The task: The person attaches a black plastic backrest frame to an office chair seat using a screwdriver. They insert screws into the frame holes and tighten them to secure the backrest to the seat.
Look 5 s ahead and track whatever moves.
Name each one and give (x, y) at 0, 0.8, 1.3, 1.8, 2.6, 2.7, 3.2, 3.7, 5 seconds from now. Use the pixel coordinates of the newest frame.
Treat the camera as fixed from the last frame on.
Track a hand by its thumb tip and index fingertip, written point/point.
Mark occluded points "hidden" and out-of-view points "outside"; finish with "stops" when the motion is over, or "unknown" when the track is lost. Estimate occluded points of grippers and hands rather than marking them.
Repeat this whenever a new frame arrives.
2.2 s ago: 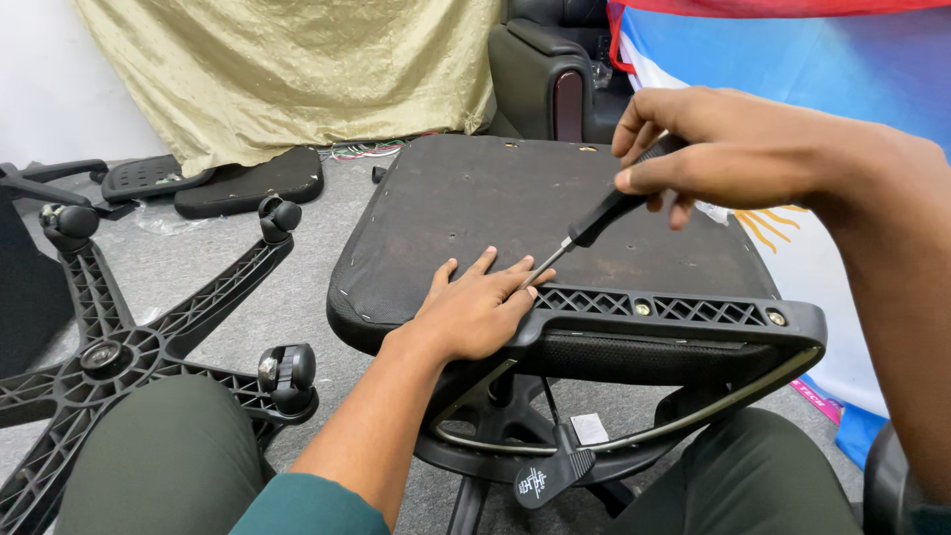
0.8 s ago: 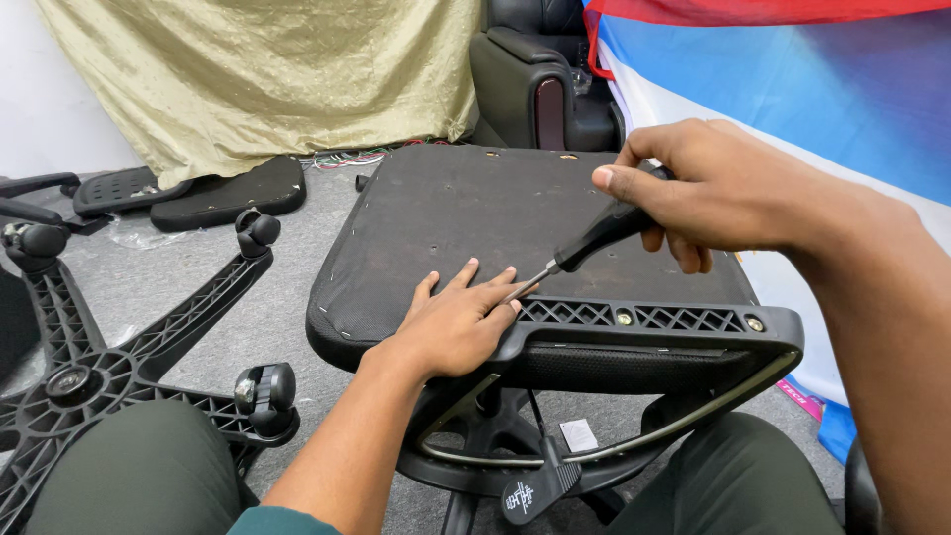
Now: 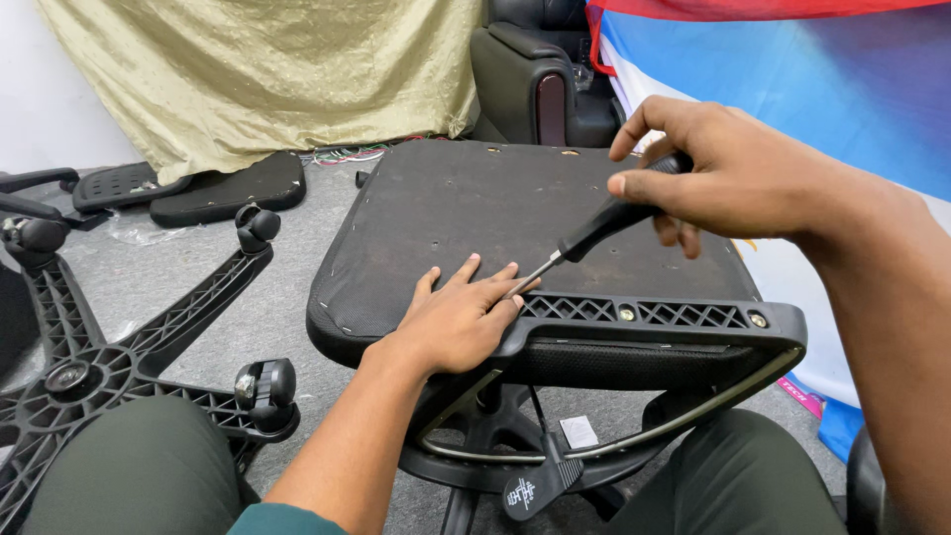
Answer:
right hand: (612, 184)/(618, 172) (609, 183)/(616, 183) (621, 176)/(638, 185) (622, 178)/(636, 181) (596, 185)/(616, 156) (610, 180)/(631, 172) (603, 190)/(614, 171) (579, 185)/(584, 162) (607, 177)/(624, 185)

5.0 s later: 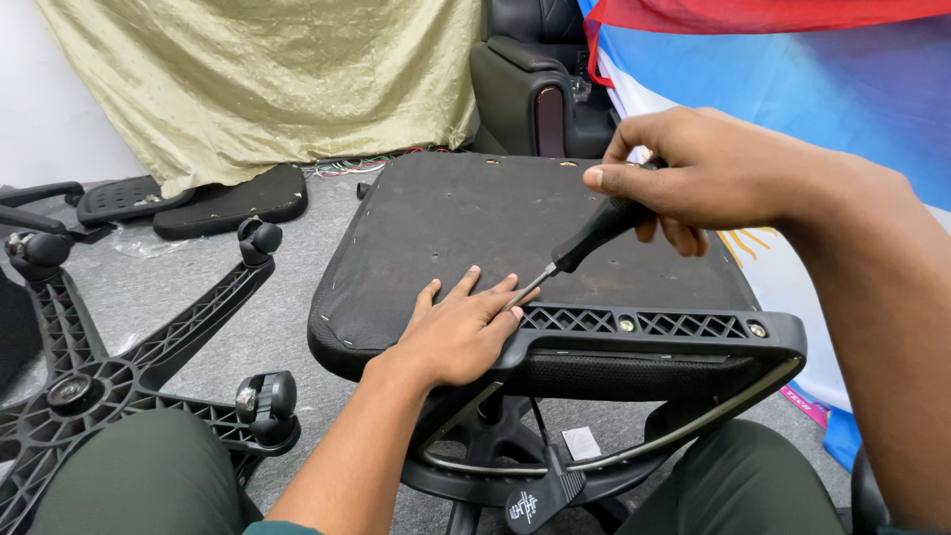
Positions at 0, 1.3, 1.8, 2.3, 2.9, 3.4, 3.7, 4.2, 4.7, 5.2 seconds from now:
right hand: (605, 186)/(622, 193) (595, 194)/(602, 188) (610, 198)/(628, 190) (604, 190)/(616, 174) (607, 182)/(620, 183) (588, 199)/(594, 169) (595, 195)/(599, 168) (604, 180)/(613, 163) (617, 183)/(630, 177) (613, 180)/(618, 176)

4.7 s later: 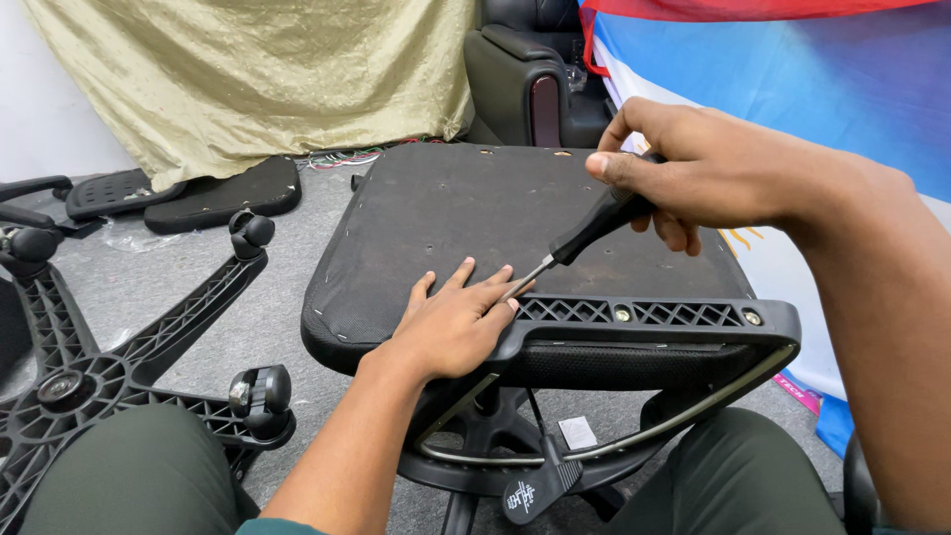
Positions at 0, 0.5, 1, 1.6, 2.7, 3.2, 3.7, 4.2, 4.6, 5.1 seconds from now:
right hand: (615, 175)/(628, 169) (611, 172)/(616, 168) (590, 186)/(592, 164) (598, 216)/(602, 178) (594, 195)/(604, 183) (608, 185)/(629, 194) (604, 193)/(619, 187) (598, 200)/(613, 179) (597, 190)/(618, 188) (600, 187)/(609, 173)

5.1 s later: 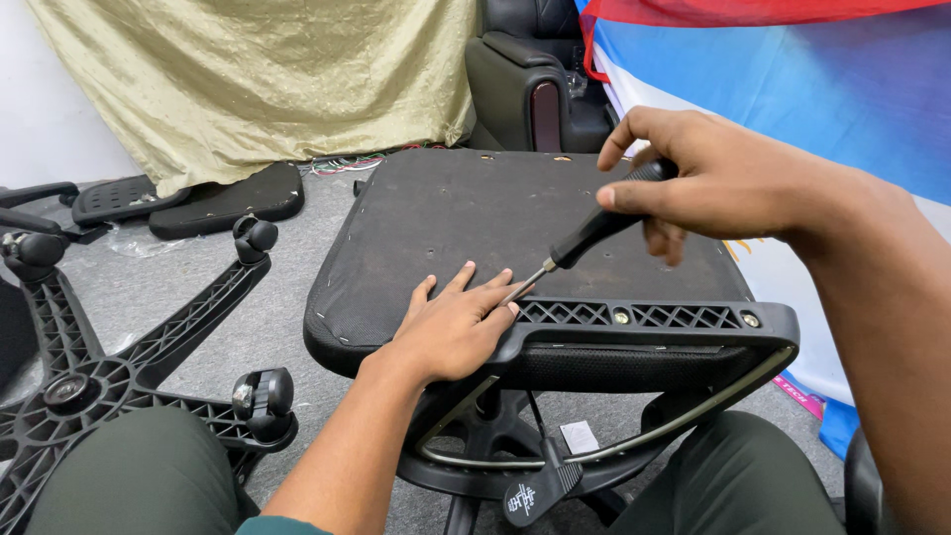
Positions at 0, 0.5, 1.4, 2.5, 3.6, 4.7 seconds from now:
right hand: (596, 190)/(605, 176) (587, 203)/(592, 170) (596, 201)/(607, 184) (598, 201)/(604, 183) (592, 197)/(604, 158) (594, 185)/(608, 157)

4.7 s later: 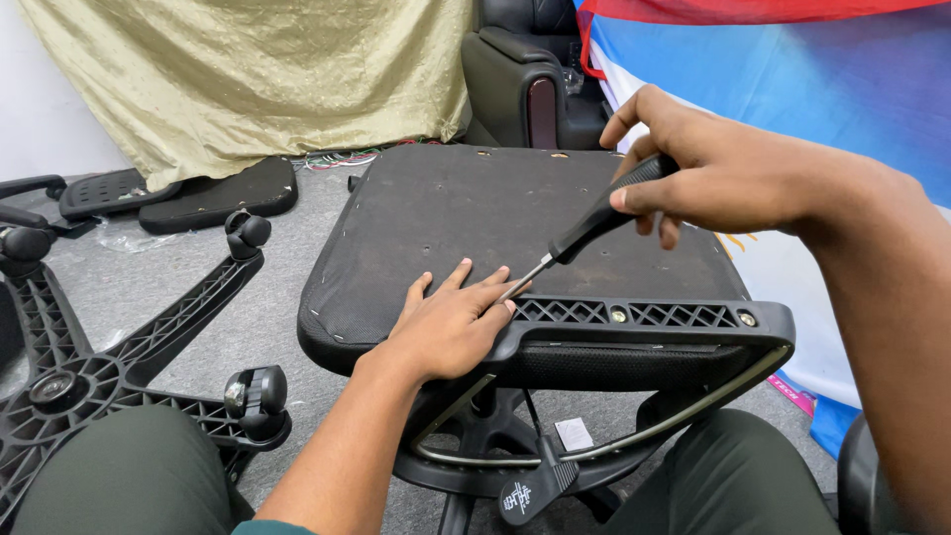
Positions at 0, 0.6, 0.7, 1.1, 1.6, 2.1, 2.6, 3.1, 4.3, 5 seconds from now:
right hand: (593, 183)/(608, 154) (600, 187)/(612, 183) (608, 189)/(624, 190) (587, 186)/(604, 147) (588, 192)/(586, 161) (607, 173)/(614, 172) (606, 181)/(618, 183) (598, 195)/(605, 180) (598, 194)/(611, 188) (584, 196)/(592, 171)

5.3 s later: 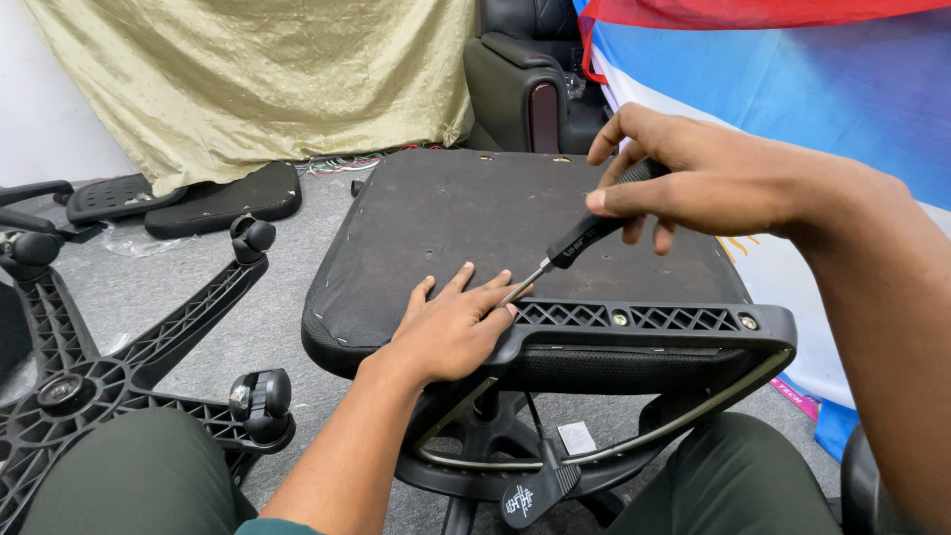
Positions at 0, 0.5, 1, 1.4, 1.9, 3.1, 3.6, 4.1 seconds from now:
black-handled screwdriver: (582, 236) (579, 237) (581, 235) (577, 229) (694, 196) (659, 206) (645, 210) (643, 212)
black plastic chair frame with lattice bar: (632, 337) (632, 337) (632, 337) (632, 337) (620, 345) stops
left hand: (508, 315)/(518, 289) (507, 316)/(517, 292) (508, 314)/(519, 288) (506, 317)/(516, 293) (512, 315)/(527, 293) (593, 326)/(597, 314) stops
right hand: (590, 200)/(592, 170) (593, 187)/(608, 179) (604, 195)/(613, 182) (578, 187)/(604, 192) (708, 179)/(715, 161) (676, 189)/(677, 152) (639, 183)/(668, 169) (634, 185)/(649, 167)

